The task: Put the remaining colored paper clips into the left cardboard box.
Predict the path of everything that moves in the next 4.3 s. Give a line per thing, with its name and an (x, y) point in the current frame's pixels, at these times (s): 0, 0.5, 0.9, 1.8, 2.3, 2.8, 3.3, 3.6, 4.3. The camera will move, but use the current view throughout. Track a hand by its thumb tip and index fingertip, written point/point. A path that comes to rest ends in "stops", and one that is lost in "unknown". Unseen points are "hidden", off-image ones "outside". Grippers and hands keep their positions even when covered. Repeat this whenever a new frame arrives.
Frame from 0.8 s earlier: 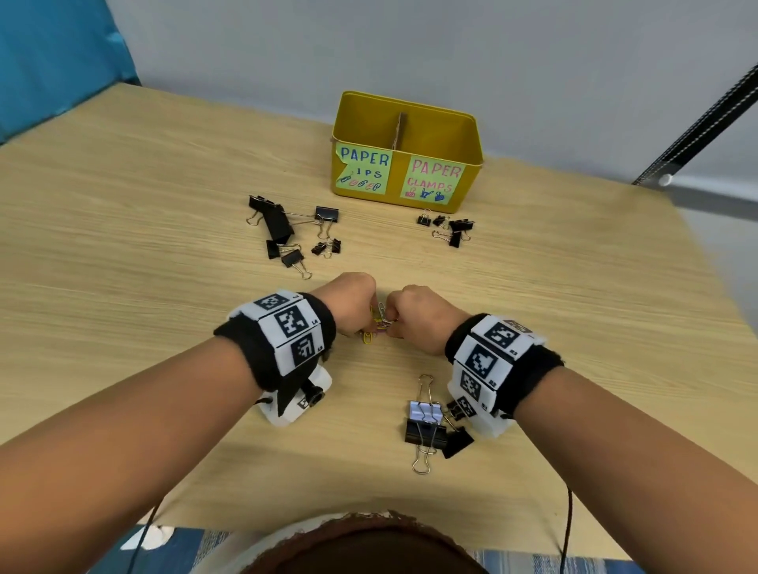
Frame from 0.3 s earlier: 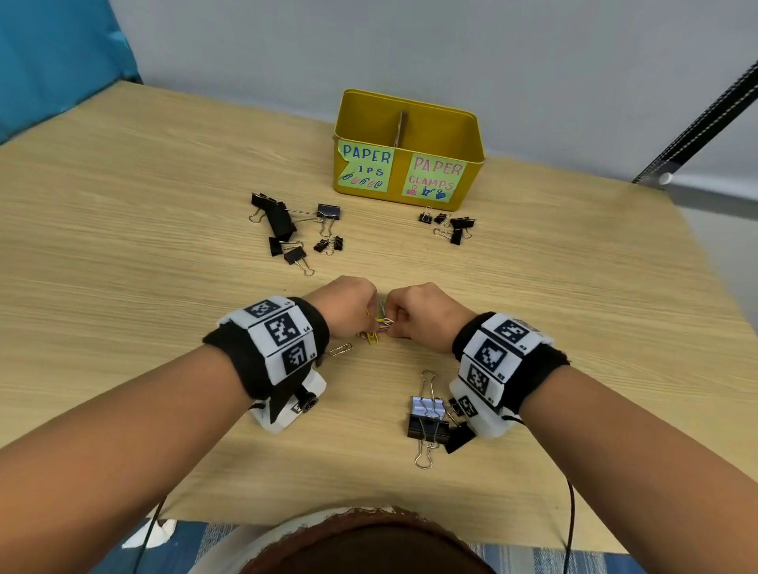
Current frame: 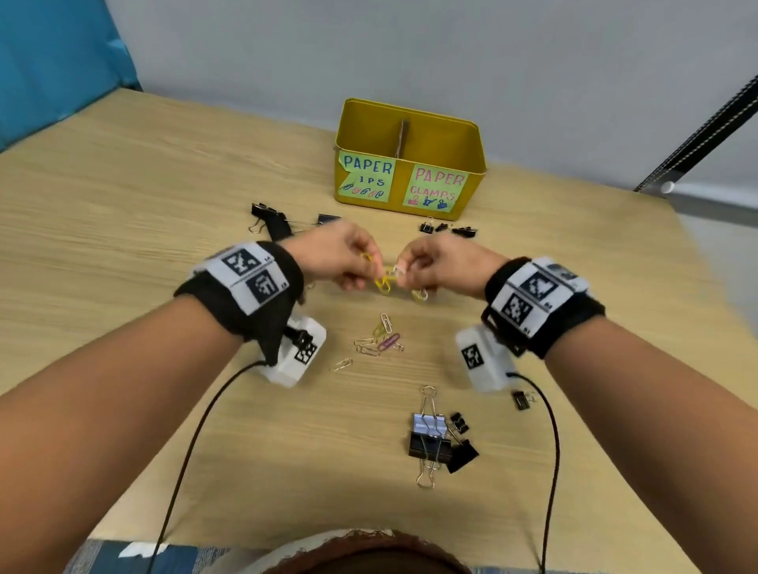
bunch of colored paper clips: (386, 278) (382, 110) hidden hidden hidden hidden hidden hidden hidden
purple paper clip: (388, 342) (388, 342) (388, 342) (388, 342) (388, 342) (388, 342) (386, 347) (389, 352) (409, 116)
green and white paper clips: (384, 325) (384, 325) (384, 325) (393, 324) (398, 323) (419, 301) (411, 243) (406, 209) (396, 132)
pale paper clips: (366, 347) (366, 347) (366, 347) (371, 334) (375, 327) (372, 306) (359, 298) (357, 292) (366, 124)
left hand: (377, 276)/(381, 272) (375, 100)/(365, 110) (364, 285)/(372, 282) (373, 337)/(372, 339) (372, 329)/(368, 334) (370, 301)/(377, 309) (356, 290)/(361, 297) (354, 284)/(357, 290) (364, 126)/(366, 129)
right hand: (398, 287)/(398, 279) (385, 120)/(385, 115) (393, 273)/(381, 274) (391, 335)/(385, 329) (404, 330)/(403, 330) (419, 300)/(413, 306) (385, 339)/(393, 335) (391, 354)/(397, 353) (402, 129)/(392, 128)

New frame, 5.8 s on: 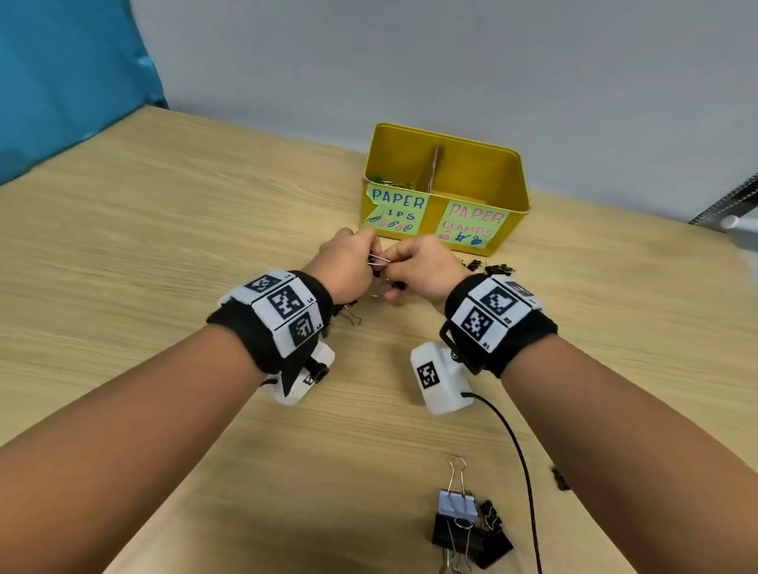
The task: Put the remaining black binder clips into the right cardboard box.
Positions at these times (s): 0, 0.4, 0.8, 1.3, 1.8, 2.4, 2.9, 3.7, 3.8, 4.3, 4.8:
bunch of black binder clips: (379, 267) (500, 124) hidden hidden hidden hidden hidden hidden hidden hidden hidden
medium black binder clip: (341, 310) (341, 310) (341, 310) (343, 303) (379, 322) (404, 300) (473, 157) hidden hidden hidden hidden
bunch of small black binder clips: (492, 277) (492, 277) (492, 277) (492, 277) (489, 283) (485, 290) (522, 167) hidden hidden hidden hidden
pair of black binder clips: (493, 541) (493, 541) (493, 541) (493, 541) (493, 541) (493, 541) (493, 541) (493, 541) (493, 541) (493, 541) (491, 525)
left hand: (362, 263)/(377, 255) (491, 157)/(497, 119) (386, 242)/(383, 209) (322, 327)/(347, 272) (379, 321)/(378, 297) (405, 316)/(412, 294) (472, 174)/(484, 147) (419, 281)/(425, 282) (439, 253)/(446, 254) (492, 444)/(487, 381) (449, 544)/(468, 468)
right hand: (384, 277)/(371, 275) (491, 151)/(495, 136) (479, 181)/(493, 182) (516, 220)/(524, 215) (440, 285)/(452, 248) (485, 288)/(473, 279) (522, 154)/(538, 134) (525, 417)/(533, 395) (522, 458)/(536, 429) (534, 554)/(524, 468) (474, 533)/(466, 465)

